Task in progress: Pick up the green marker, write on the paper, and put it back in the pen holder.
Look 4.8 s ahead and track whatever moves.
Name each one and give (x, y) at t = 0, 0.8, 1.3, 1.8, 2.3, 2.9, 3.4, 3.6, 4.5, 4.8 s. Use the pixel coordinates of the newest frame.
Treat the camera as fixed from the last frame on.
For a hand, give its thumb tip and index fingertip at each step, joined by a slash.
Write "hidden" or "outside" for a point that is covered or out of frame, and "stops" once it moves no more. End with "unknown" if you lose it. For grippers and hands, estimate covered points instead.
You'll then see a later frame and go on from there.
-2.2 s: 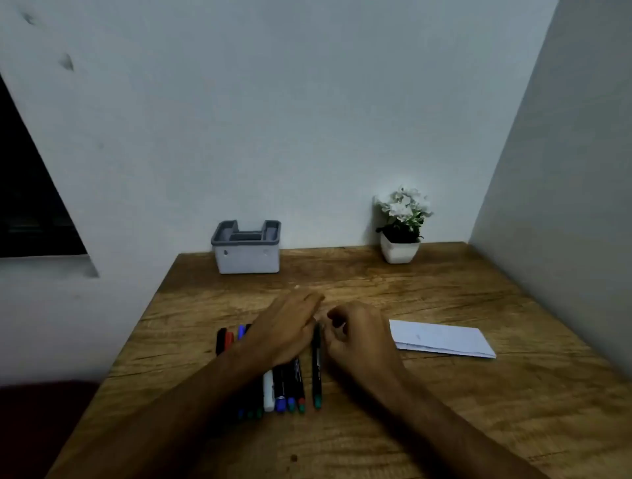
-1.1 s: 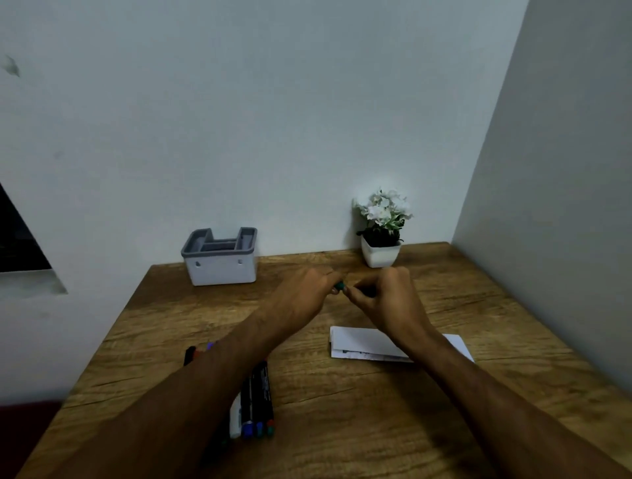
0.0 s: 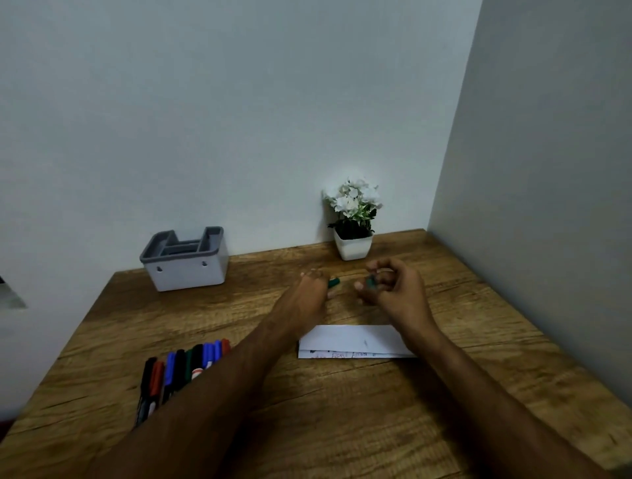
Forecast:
black marker with green end: (372, 282) (368, 322) (373, 301) (375, 317) (366, 324) (366, 324) (368, 323) (369, 320) (386, 297) (394, 267)
left hand: (333, 290)/(330, 286) (318, 337)/(313, 300) (329, 341)/(318, 303) (320, 340)/(317, 304) (320, 340)/(317, 302) (320, 341)/(317, 303) (320, 342)/(317, 303) (321, 342)/(317, 304) (318, 337)/(315, 298) (322, 327)/(317, 294)
right hand: (359, 285)/(366, 270) (350, 333)/(344, 312) (363, 284)/(344, 282) (345, 330)/(344, 326) (341, 339)/(336, 340) (342, 338)/(337, 342) (344, 336)/(339, 340) (343, 334)/(339, 337) (357, 305)/(354, 308) (364, 272)/(366, 277)

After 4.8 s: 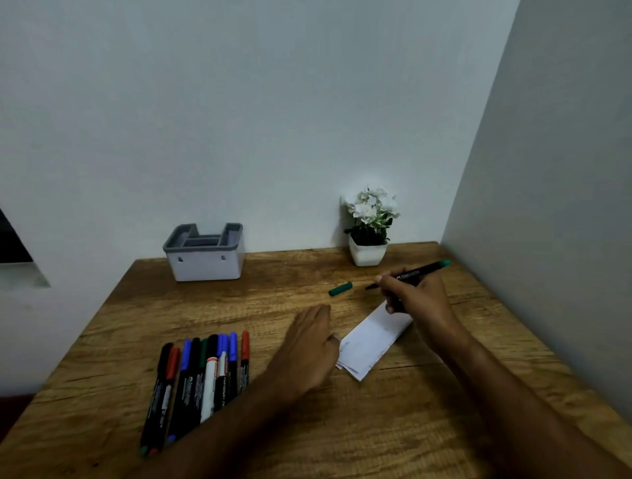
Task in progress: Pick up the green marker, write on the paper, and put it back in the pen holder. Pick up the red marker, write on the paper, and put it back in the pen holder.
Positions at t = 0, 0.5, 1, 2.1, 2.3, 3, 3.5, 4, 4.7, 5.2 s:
black marker with green end: (410, 275) (407, 273) (407, 274) (399, 272) (394, 266) (286, 264) (196, 213) (211, 239) stops
green marker cap: (340, 288) (348, 285) (351, 278) (367, 277) (363, 273) (271, 236) (184, 185) (209, 222) stops
black marker with red band: (244, 374) (244, 374) (244, 374) (244, 374) (244, 374) (244, 374) (244, 374) (244, 374) (240, 385) (311, 350)
red marker cap: (245, 346) (245, 346) (245, 346) (245, 346) (245, 346) (245, 346) (245, 346) (245, 346) (243, 344) (282, 303)
left hand: (335, 327)/(331, 296) (344, 290)/(344, 284) (346, 276)/(352, 279) (356, 277)/(368, 275) (352, 274)/(365, 273) (281, 251)/(281, 240) (194, 199)/(191, 189) (215, 235)/(208, 225) (223, 260)/(220, 251) (277, 294)/(286, 293)
right hand: (379, 278)/(380, 282) (385, 270)/(383, 274) (389, 270)/(391, 274) (377, 270)/(378, 278) (369, 265)/(370, 274) (293, 276)/(289, 272) (252, 281)/(252, 268) (258, 287)/(253, 276) (242, 344)/(258, 342) (274, 302)/(288, 320)

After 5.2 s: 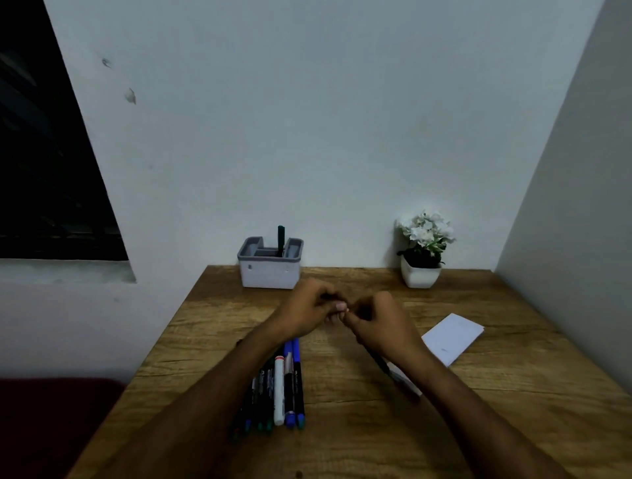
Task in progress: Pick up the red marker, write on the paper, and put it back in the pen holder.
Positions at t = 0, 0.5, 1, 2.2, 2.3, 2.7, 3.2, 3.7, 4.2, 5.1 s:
black marker with red band: (376, 357) (403, 324) (434, 325) (450, 338) (446, 338) (444, 337) (445, 336) (448, 333) (461, 327) (463, 303)
red marker cap: (346, 312) (381, 303) (380, 313) (386, 311) (386, 311) (386, 311) (386, 311) (386, 311) (386, 311) (393, 313)
left hand: (341, 304)/(348, 304) (377, 302)/(382, 297) (388, 316)/(390, 311) (408, 367)/(406, 327) (407, 367)/(405, 327) (406, 367)/(406, 330) (406, 367)/(406, 329) (406, 368)/(408, 331) (406, 363)/(403, 328) (388, 315)/(389, 316)
right hand: (339, 311)/(350, 328) (382, 307)/(390, 330) (424, 316)/(419, 324) (421, 347)/(417, 342) (419, 349)/(414, 344) (418, 351)/(415, 350) (419, 349)/(415, 351) (421, 346)/(417, 345) (432, 334)/(426, 337) (440, 298)/(434, 300)

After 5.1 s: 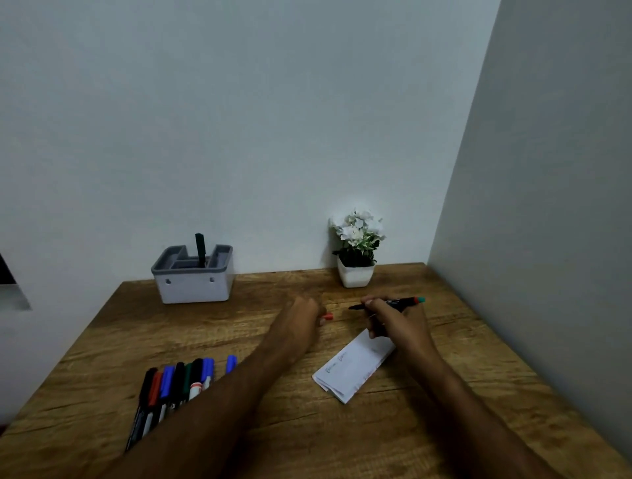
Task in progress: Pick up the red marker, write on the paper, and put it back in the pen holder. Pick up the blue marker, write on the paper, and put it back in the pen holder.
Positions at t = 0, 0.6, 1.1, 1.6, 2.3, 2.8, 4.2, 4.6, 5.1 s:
black marker with red band: (388, 304) (390, 304) (383, 302) (368, 298) (248, 284) (173, 242) (195, 264) stops
red marker cap: (327, 317) (328, 305) (329, 304) (330, 301) (230, 262) (161, 212) (193, 249) stops
black marker with blue band: (217, 403) (217, 403) (217, 403) (217, 403) (217, 403) (217, 403) (217, 416) (274, 347) (337, 335)
blue marker cap: (231, 363) (231, 363) (231, 363) (231, 363) (231, 363) (231, 363) (226, 369) (258, 332) (309, 322)
left hand: (322, 320)/(324, 321) (325, 308)/(333, 297) (326, 305)/(335, 295) (322, 302)/(342, 290) (242, 272)/(243, 263) (171, 222)/(166, 213) (219, 320)/(217, 306) (262, 332)/(272, 326) (309, 323)/(319, 315)
right hand: (369, 299)/(363, 301) (370, 300)/(370, 299) (361, 298)/(359, 298) (337, 294)/(344, 302) (255, 299)/(253, 289) (221, 303)/(218, 292) (223, 381)/(244, 371) (264, 338)/(271, 346) (314, 326)/(336, 343)

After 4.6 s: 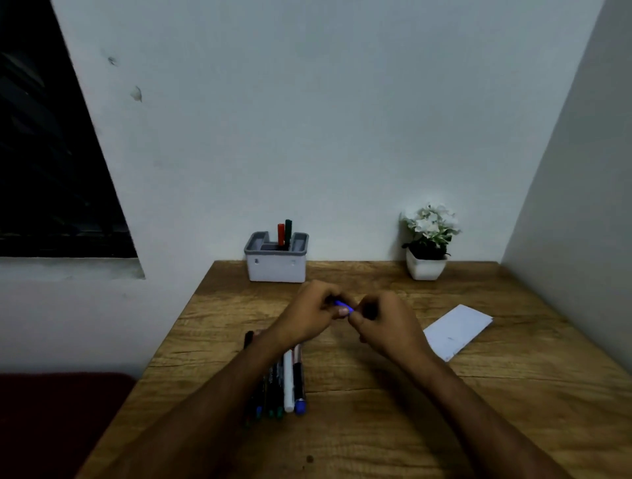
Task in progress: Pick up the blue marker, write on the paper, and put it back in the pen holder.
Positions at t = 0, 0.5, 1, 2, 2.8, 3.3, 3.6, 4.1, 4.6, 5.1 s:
black marker with blue band: (366, 318) (423, 313) (461, 326) (472, 321) (463, 321) (464, 319) (464, 319) (478, 312) (476, 301) (475, 303)
blue marker cap: (344, 307) (390, 303) (393, 312) (391, 311) (391, 311) (391, 311) (391, 311) (391, 311) (398, 310) (396, 303)
left hand: (346, 309)/(355, 304) (388, 305)/(398, 298) (396, 313)/(395, 305) (422, 349)/(416, 317) (422, 347)/(419, 315) (422, 347)/(418, 315) (423, 347)/(419, 316) (423, 343)/(417, 319) (398, 305)/(398, 301) (395, 303)/(398, 299)
right hand: (348, 314)/(354, 322) (394, 307)/(415, 325) (448, 306)/(435, 295) (444, 331)/(437, 324) (434, 333)/(430, 334) (437, 330)/(432, 332) (437, 328)/(433, 329) (450, 316)/(447, 319) (448, 302)/(448, 304) (452, 296)/(450, 298)

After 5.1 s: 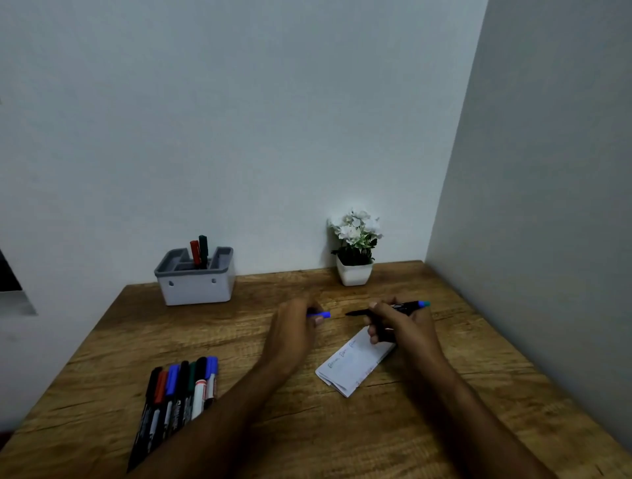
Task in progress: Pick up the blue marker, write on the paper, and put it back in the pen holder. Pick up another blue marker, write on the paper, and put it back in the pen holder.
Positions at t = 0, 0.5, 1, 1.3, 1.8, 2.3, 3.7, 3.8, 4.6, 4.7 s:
black marker with blue band: (389, 309) (381, 305) (369, 303) (339, 306) (250, 307) (170, 257) (186, 267) stops
blue marker cap: (321, 315) (329, 315) (333, 308) (310, 310) (247, 278) (162, 232) (185, 252) stops
blue marker with black and silver barrel: (210, 392) (210, 392) (210, 392) (210, 392) (210, 392) (210, 392) (210, 392) (202, 410) (253, 372) (267, 355)
left hand: (320, 315)/(323, 310) (327, 317)/(332, 311) (324, 303)/(335, 304) (304, 309)/(310, 302) (251, 291)/(246, 279) (166, 241)/(163, 230) (201, 315)/(202, 304) (208, 331)/(210, 319) (233, 334)/(246, 326) (246, 327)/(250, 320)
right hand: (370, 303)/(369, 306) (363, 299)/(362, 304) (342, 301)/(343, 308) (332, 303)/(330, 306) (253, 321)/(251, 320) (209, 314)/(208, 306) (206, 358)/(213, 362) (207, 369)/(217, 377) (241, 348)/(251, 351) (250, 339)/(258, 343)

